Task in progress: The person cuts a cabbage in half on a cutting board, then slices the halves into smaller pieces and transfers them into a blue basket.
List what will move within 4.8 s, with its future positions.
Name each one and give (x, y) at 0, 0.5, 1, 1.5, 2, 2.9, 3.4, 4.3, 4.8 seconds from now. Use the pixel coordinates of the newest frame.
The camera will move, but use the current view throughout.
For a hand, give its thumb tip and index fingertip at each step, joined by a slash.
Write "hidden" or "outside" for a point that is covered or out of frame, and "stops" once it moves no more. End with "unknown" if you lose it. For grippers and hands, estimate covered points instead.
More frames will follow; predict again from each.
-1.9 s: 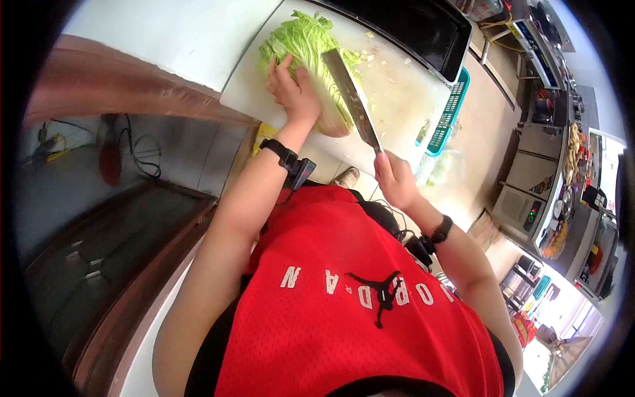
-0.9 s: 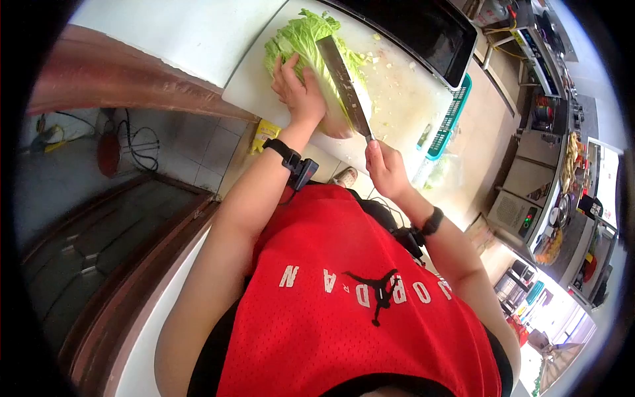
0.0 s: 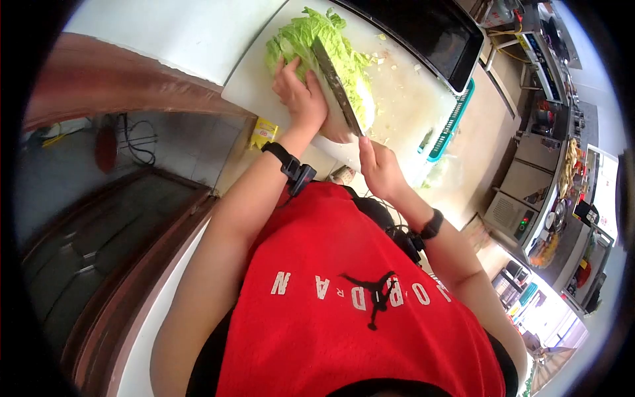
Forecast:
kitchen knife: (341, 94) (334, 87) (339, 103) (340, 111) (353, 110) (307, 49) (318, 70) (372, 134) (315, 44)
napa cabbage: (323, 71) (326, 72) (327, 74) (327, 78) (328, 74) (331, 64) (343, 63) (379, 68) (379, 68)
napa cabbage half: hidden hidden hidden hidden hidden (295, 78) (302, 78) (299, 98) (290, 92)
left hand: (312, 72)/(298, 57) (315, 70)/(302, 56) (312, 73)/(300, 60) (310, 73)/(298, 61) (311, 73)/(296, 62) (307, 76)/(295, 62) (305, 79)/(292, 66) (298, 93)/(262, 81) (301, 103)/(257, 96)
right hand: (361, 136)/(360, 151) (354, 119)/(356, 140) (354, 124)/(358, 155) (358, 141)/(359, 163) (376, 154)/(377, 170) (323, 71)/(338, 104) (323, 90)/(345, 111) (387, 159)/(387, 179) (325, 64)/(331, 95)

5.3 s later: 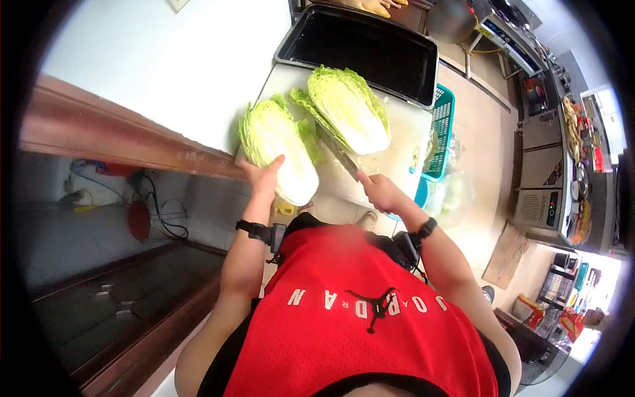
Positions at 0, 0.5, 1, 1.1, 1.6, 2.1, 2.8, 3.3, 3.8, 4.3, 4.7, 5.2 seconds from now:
kitchen knife: (340, 154) (383, 151) (400, 133) (388, 131) (396, 152) (354, 103) (352, 103) (362, 121) (372, 146) (372, 159) (364, 153) (362, 126)
napa cabbage: (349, 110) (349, 110) (351, 110) (350, 110) (354, 124) (354, 122) (351, 120) (357, 123) (358, 125) (362, 127) (380, 126) (380, 126)
napa cabbage half: (280, 151) (264, 113) stops
left hand: (283, 153)/(249, 151) (265, 115)/(235, 109) (339, 114)/(327, 121) (343, 110)/(323, 114) (347, 129)/(325, 124) (338, 106)/(315, 96) (336, 109)/(319, 96) (338, 108)/(320, 96) (336, 107)/(318, 96) (334, 110)/(318, 100) (334, 111)/(319, 100) (317, 108)/(303, 96)
right hand: (361, 170)/(370, 194) (403, 182)/(403, 200) (409, 154)/(406, 174) (399, 153)/(401, 174) (406, 175)/(409, 192) (368, 124)/(373, 147) (364, 115)/(373, 138) (378, 135)/(386, 159) (386, 163)/(391, 188) (381, 182)/(380, 210) (371, 180)/(368, 202) (370, 141)/(369, 169)

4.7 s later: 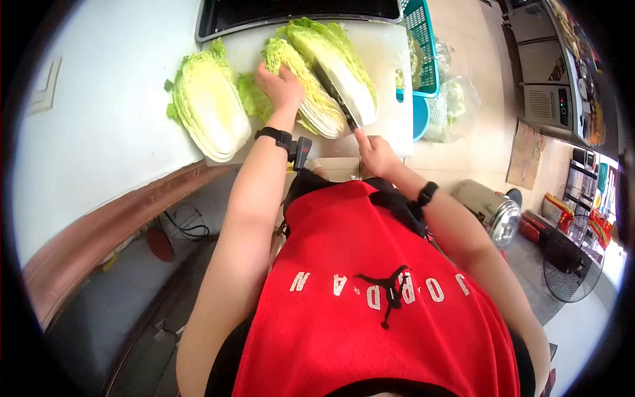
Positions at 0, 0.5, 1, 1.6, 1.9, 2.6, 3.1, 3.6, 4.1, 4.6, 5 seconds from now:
kitchen knife: (337, 98) (319, 73) (350, 76) (422, 74) (432, 91) (407, 68) (368, 63) (362, 70) (361, 73) (340, 52) (352, 59)
napa cabbage: (339, 71) (339, 71) (339, 71) (345, 70) (346, 66) (328, 75) (316, 72) (314, 77) stops
napa cabbage quarter: (305, 89) (286, 90) (257, 82) (249, 77) stops
left hand: (284, 64)/(263, 60) (260, 73)/(240, 68) (230, 67)/(214, 58) (339, 82)/(386, 67) (359, 89)/(369, 62) (343, 79)/(329, 57) (344, 67)/(332, 46) (340, 63)/(330, 52) (338, 65)/(330, 56) stops
right hand: (356, 129)/(361, 151) (335, 88)/(348, 118) (368, 100)/(372, 123) (435, 110)/(433, 135) (445, 127)/(440, 147) (426, 101)/(427, 120) (386, 96)/(392, 115) (386, 108)/(395, 119) (384, 115)/(396, 123) (362, 89)/(376, 98) (370, 93)/(383, 102)

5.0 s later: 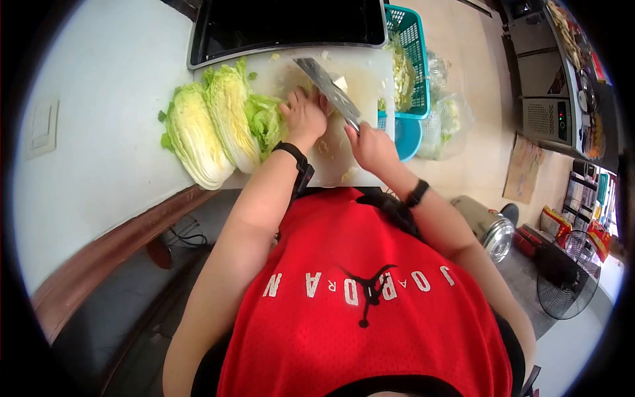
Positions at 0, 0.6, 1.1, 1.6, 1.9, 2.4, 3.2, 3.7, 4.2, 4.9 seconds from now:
kitchen knife: (331, 92) (341, 80) (377, 122) (448, 137) (462, 148) (443, 136) (395, 122) (389, 121) (377, 120) (360, 123)
napa cabbage: (293, 112) (297, 108) (297, 106) (286, 106) (286, 106) (286, 106) (298, 112) (304, 114) (301, 118) (280, 107)
small cabbage core piece: (340, 84) (340, 84) (340, 84) (352, 84) (381, 85) hidden hidden hidden hidden hidden
left hand: (322, 97)/(315, 88) (325, 95)/(317, 79) (324, 92)/(313, 77) (351, 79)/(345, 65) (385, 92)/(377, 80) (370, 103)/(353, 70) (307, 133)/(298, 99) (312, 129)/(307, 96) (302, 137)/(310, 91) (294, 123)/(293, 89)
right hand: (348, 127)/(362, 135) (359, 107)/(366, 132) (402, 153)/(402, 170) (453, 173)/(444, 194) (461, 180)/(452, 198) (449, 168)/(444, 189) (413, 155)/(414, 176) (407, 155)/(407, 176) (393, 152)/(397, 174) (375, 153)/(378, 175)

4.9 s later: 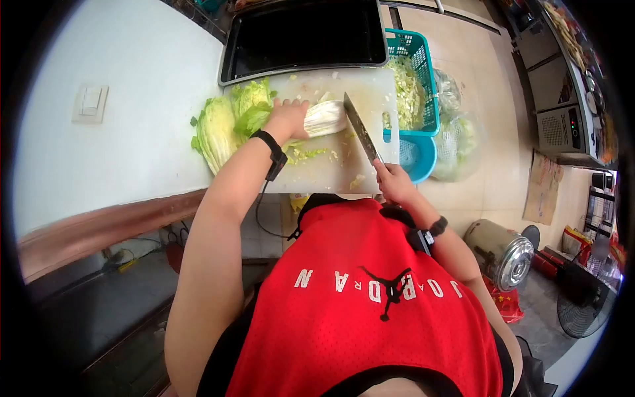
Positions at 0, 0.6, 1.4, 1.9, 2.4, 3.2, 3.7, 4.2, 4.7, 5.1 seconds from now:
kitchen knife: (361, 130) (358, 130) (364, 122) (356, 122) (347, 114) (348, 120) (342, 113) (337, 101) (338, 113) (349, 126)
napa cabbage: (296, 120) (296, 125) (303, 123) (304, 128) (303, 132) stops
left hand: (306, 133)/(306, 104) (337, 127)/(328, 99) (340, 128)/(332, 105) (341, 128)/(327, 108) (334, 113)/(325, 111) stops
right hand: (375, 156)/(380, 178) (373, 157)/(376, 179) (378, 150)/(382, 172) (372, 149)/(380, 170) (365, 143)/(379, 162) (367, 152)/(383, 170) (358, 138)/(374, 158) (350, 124)/(362, 145) (353, 141)/(366, 160) (366, 155)/(379, 175)

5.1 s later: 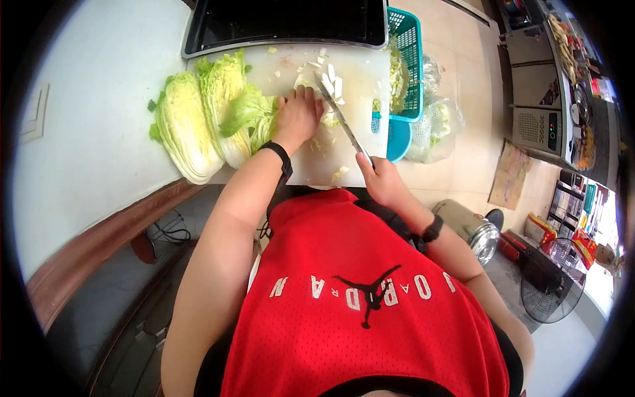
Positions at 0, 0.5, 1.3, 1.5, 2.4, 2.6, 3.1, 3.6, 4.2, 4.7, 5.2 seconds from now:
kitchen knife: (340, 116) (324, 91) (324, 101) (323, 104) (314, 87) (321, 91) (320, 111) (306, 94) (312, 113) (299, 90) (308, 115)
napa cabbage: (277, 112) (274, 114) (269, 117) (269, 117) (269, 116) (268, 116) (264, 120) stops
left hand: (319, 99)/(309, 94) (317, 100)/(309, 94) (312, 102)/(302, 95) (310, 102)/(302, 96) (310, 101)/(303, 96) (311, 102)/(302, 96) (305, 107)/(297, 102) (304, 107)/(296, 102) (297, 109)/(291, 104) stops
right hand: (359, 153)/(369, 173) (336, 121)/(347, 144) (345, 136)/(356, 161) (344, 138)/(355, 161) (327, 116)/(339, 136) (341, 126)/(352, 149) (340, 145)/(351, 165) (320, 123)/(331, 143) (334, 147)/(344, 168) (316, 120)/(328, 149) (327, 149)/(338, 170)

